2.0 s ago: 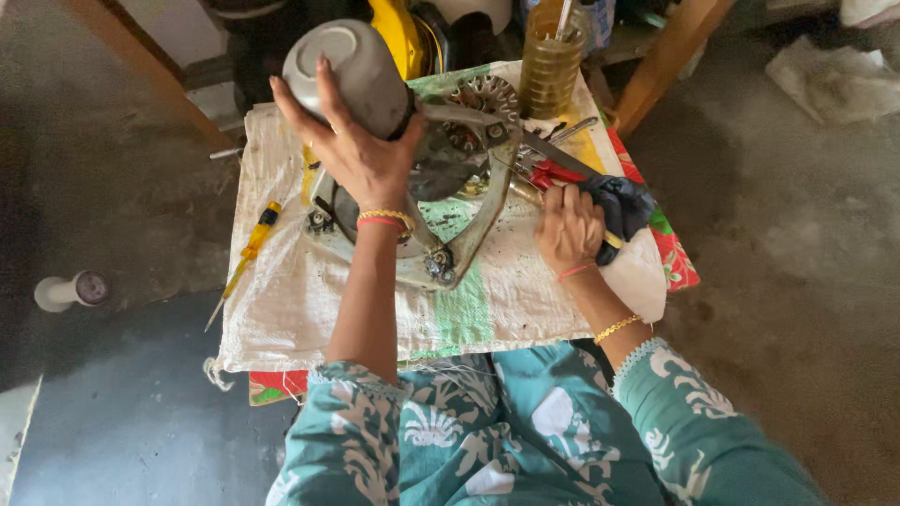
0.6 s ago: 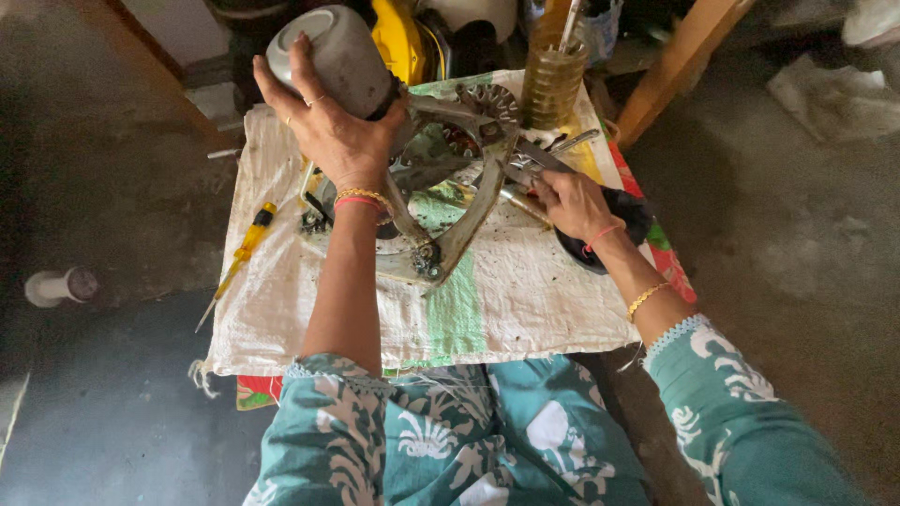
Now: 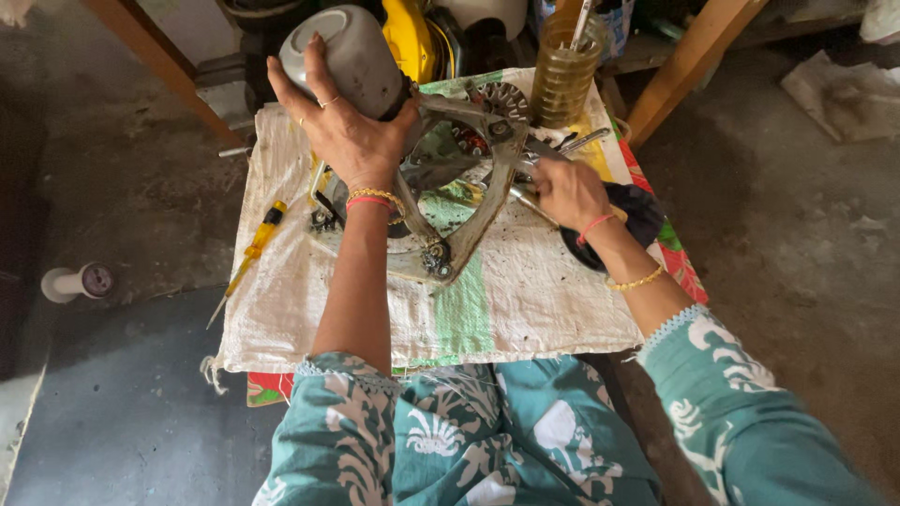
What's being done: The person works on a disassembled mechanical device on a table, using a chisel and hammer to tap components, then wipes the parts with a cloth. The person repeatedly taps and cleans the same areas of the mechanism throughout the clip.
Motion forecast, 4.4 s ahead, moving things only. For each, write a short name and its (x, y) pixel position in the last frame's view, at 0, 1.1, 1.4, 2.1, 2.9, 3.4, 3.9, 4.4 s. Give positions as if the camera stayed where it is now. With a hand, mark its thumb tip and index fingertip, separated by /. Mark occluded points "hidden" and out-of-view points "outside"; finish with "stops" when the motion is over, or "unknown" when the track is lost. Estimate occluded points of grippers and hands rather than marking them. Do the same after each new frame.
wooden-handled chisel blade: (570, 187) (570, 161) (567, 159) (561, 189) (567, 156) (569, 163) (569, 179) (568, 188)
left hand: (413, 101)/(312, 37) (407, 101)/(313, 39) (410, 104)/(315, 39) (412, 106)/(318, 42) (407, 97)/(311, 30) (406, 96)/(306, 27) (409, 100)/(311, 32) (403, 85)/(299, 11)
right hand: (541, 179)/(541, 181) (546, 174)/(546, 171) (537, 166)/(538, 162) (533, 197)/(538, 192) (541, 136)/(538, 130) (543, 145)/(543, 143) (539, 157)/(541, 157) (535, 158)/(540, 164)

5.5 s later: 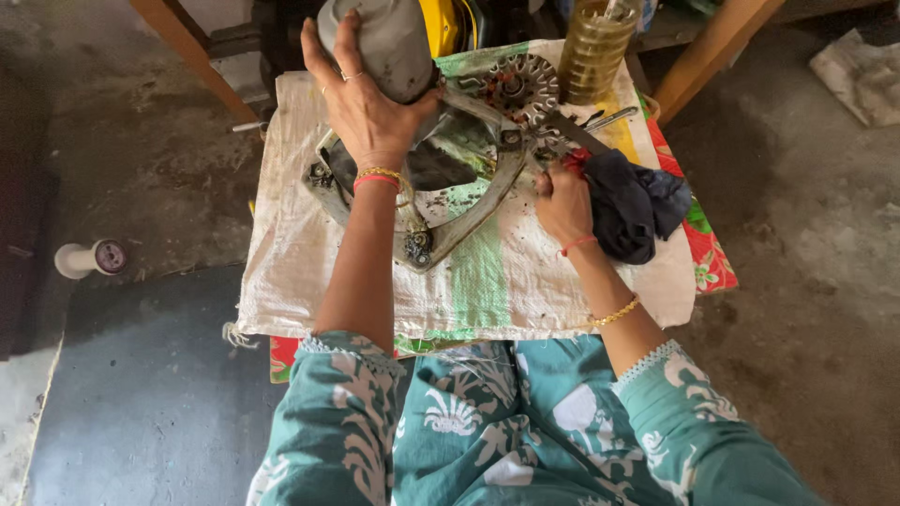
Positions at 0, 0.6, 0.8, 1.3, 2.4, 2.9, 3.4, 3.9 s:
grey motor with metal mounting frame: (401, 124) (401, 138) (402, 139) (402, 138) (406, 139) (406, 131) (399, 117) (397, 82)
wooden-handled chisel blade: (560, 200) (564, 225) (563, 225) (562, 224) (561, 226) (566, 226) (565, 213) (543, 181)
left hand: (437, 91)/(347, 16) (424, 183)/(358, 174) (431, 199)/(405, 208) (439, 189)/(386, 167) (442, 149)/(320, 88) (421, 144)/(317, 70) (405, 128)/(339, 89) (392, 80)/(333, 56)
right hand: (540, 175)/(543, 180) (531, 198)/(542, 190) (536, 198)/(543, 189) (530, 194)/(542, 189) (529, 201)/(541, 192) (530, 201)/(545, 189) (541, 173)/(554, 181) (533, 155)/(540, 162)

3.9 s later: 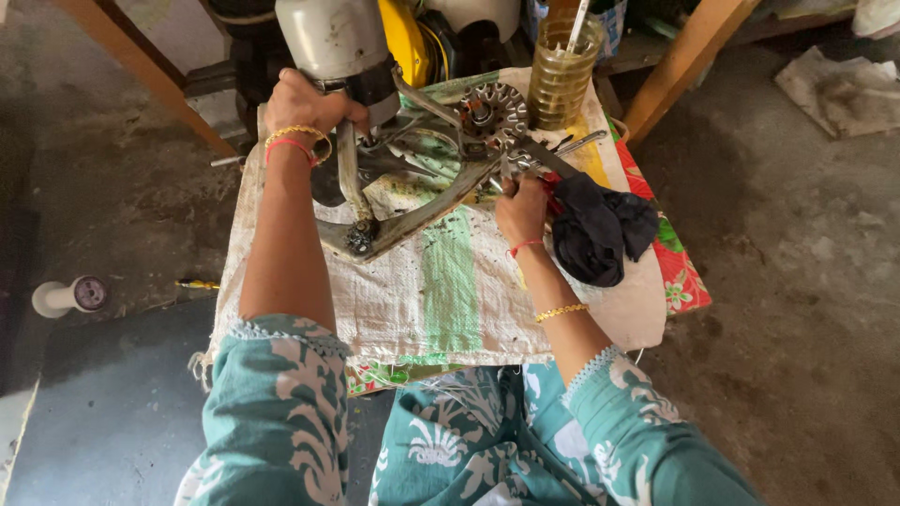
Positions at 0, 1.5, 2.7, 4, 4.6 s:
wooden-handled chisel blade: (517, 204) (490, 230) (484, 235) (483, 232) (498, 222)
right hand: (506, 179)/(513, 185) (500, 177)/(500, 185) (491, 178)/(487, 189) (469, 220)/(462, 211) (477, 212)/(480, 207)

